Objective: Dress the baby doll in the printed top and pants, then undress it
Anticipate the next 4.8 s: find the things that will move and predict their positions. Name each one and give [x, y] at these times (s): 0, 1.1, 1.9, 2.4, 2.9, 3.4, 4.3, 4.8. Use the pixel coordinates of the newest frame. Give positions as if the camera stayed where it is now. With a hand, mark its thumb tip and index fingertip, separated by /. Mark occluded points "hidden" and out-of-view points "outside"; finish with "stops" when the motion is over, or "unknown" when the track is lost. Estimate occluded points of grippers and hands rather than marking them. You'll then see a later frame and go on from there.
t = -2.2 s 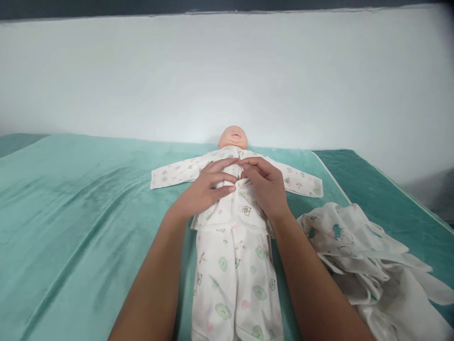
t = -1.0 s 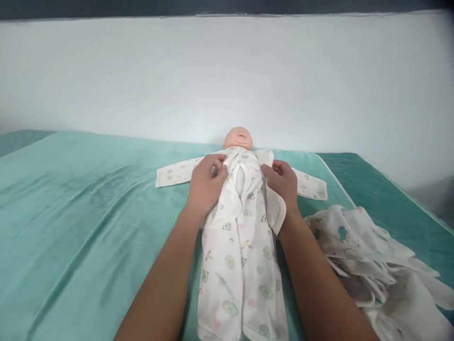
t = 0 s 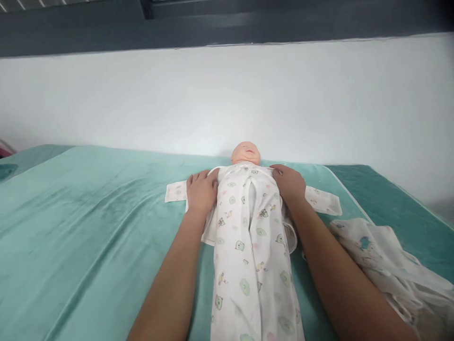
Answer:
baby doll: [247, 189] [247, 190] [257, 192] [253, 194] [249, 190] [250, 192] [243, 191] [233, 190]
white baby top with green and pink print: [211, 220] [194, 208] [201, 209] [209, 217] [335, 217] [343, 216] [332, 209] [324, 217]
left hand: [213, 182]/[219, 171] [199, 180]/[207, 177] [193, 186]/[198, 183] [197, 188]/[201, 182] [206, 188]/[205, 175] [290, 185]/[284, 184] [278, 190]/[282, 186] [262, 171]/[267, 170]
right hand: [277, 172]/[271, 168] [209, 187]/[212, 182] [216, 176]/[221, 176] [246, 166]/[239, 165] [296, 187]/[285, 174] [292, 177]/[285, 175] [298, 180]/[290, 176] [304, 184]/[298, 175]

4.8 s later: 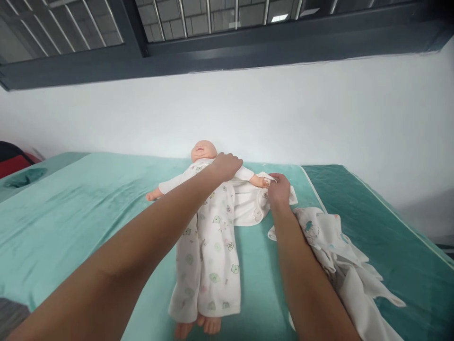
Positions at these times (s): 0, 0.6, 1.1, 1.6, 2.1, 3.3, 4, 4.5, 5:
white baby pants with green and pink print: [209, 248] [209, 248] [209, 248] [203, 244] [203, 249] [201, 250] [201, 256] [203, 258] [201, 250]
left hand: [230, 172]/[236, 171] [239, 182]/[244, 177] [201, 172]/[204, 168] [204, 180]/[201, 178] [202, 182]/[201, 188] [188, 206]/[185, 197] [182, 207]/[176, 213] [186, 207]/[182, 214] [187, 202]/[184, 207]
right hand: [270, 183]/[268, 175] [278, 176]/[272, 171] [237, 179]/[238, 175] [209, 185]/[216, 174] [223, 180]/[233, 195] [216, 211]/[226, 207] [222, 209]/[229, 217] [214, 229]/[216, 219] [210, 219]/[215, 218]

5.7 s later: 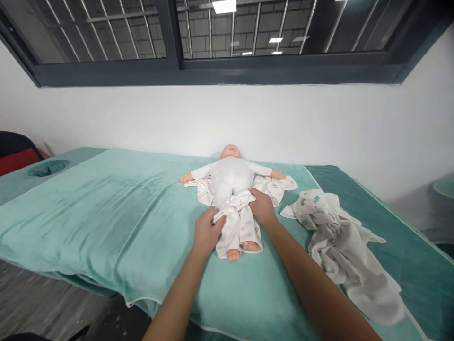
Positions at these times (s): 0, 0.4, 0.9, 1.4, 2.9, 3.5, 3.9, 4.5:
white baby pants with green and pink print: [238, 223] [239, 223] [238, 220] [242, 223] [227, 230] [233, 242] [238, 244] [231, 174]
left hand: [223, 214]/[217, 222] [222, 212]/[220, 211] [232, 242]/[223, 211] [238, 261]/[229, 220] [183, 298]/[178, 274] unknown
right hand: [252, 201]/[250, 201] [253, 214]/[254, 214] [244, 254]/[250, 214] [241, 258]/[248, 227] [236, 264]/[292, 277] unknown

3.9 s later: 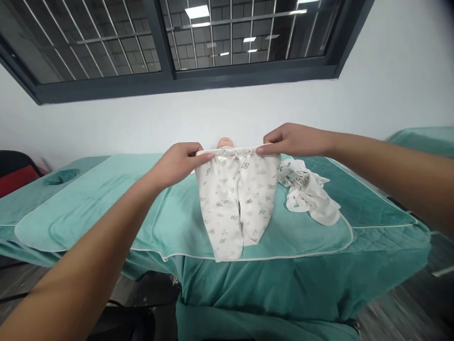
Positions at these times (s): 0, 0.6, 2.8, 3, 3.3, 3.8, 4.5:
baby doll: [225, 145] [225, 145] [169, 160] [170, 162] stops
white baby top with green and pink print: [257, 167] [257, 167] [257, 167] [257, 167] [257, 167] [243, 175] [233, 195]
white baby pants with green and pink print: [238, 197] [226, 150] [213, 204] [213, 204] [213, 204] [244, 170] [234, 177]
left hand: [214, 155]/[196, 166] [238, 158]/[228, 141] [164, 164]/[167, 171] [164, 165]/[168, 172] [175, 166]/[173, 171] [242, 173]/[241, 171] [231, 175]/[223, 154]
right hand: [255, 154]/[277, 154] [222, 112]/[227, 113] unknown

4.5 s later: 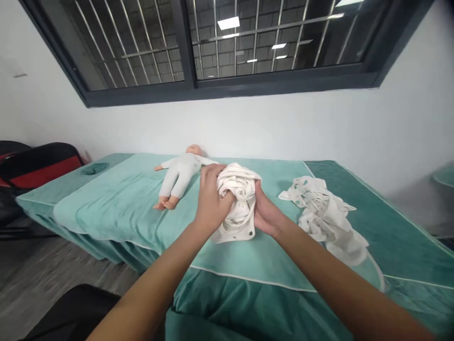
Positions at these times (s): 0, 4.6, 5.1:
left hand: [233, 190]/[226, 168] [281, 196]/[281, 194] [292, 192]/[290, 192]

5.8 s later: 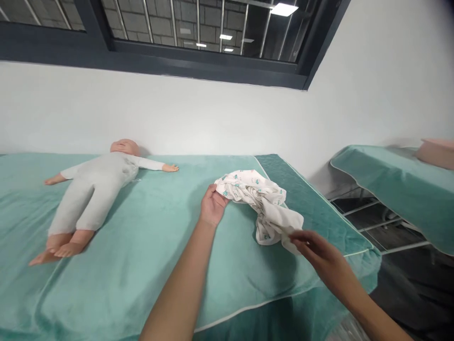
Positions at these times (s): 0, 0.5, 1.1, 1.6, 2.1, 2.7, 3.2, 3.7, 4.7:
white baby pants with teal print: [255, 192] [223, 187] [232, 193] [317, 129] [299, 220] [297, 225] [306, 229] [310, 233] [293, 265]
white baby top with teal print: [278, 227] [269, 218] [252, 218] [260, 209] [228, 206] [204, 212] [202, 213] [203, 215] [173, 249]
left hand: [218, 184]/[222, 181] [189, 182]/[199, 171] [211, 192]/[215, 196] [243, 204]/[234, 185] [206, 183]/[208, 183] [188, 189]/[185, 184] [184, 206]/[189, 196] [181, 209]/[184, 205] [172, 215]/[157, 220]
right hand: [296, 244]/[290, 239] [248, 206]/[254, 192] [246, 190]/[237, 182] [345, 94]/[300, 103] [292, 185]/[285, 180] [238, 214]/[236, 199] [283, 216]/[284, 204] [264, 215]/[268, 200] [236, 208]/[243, 206]

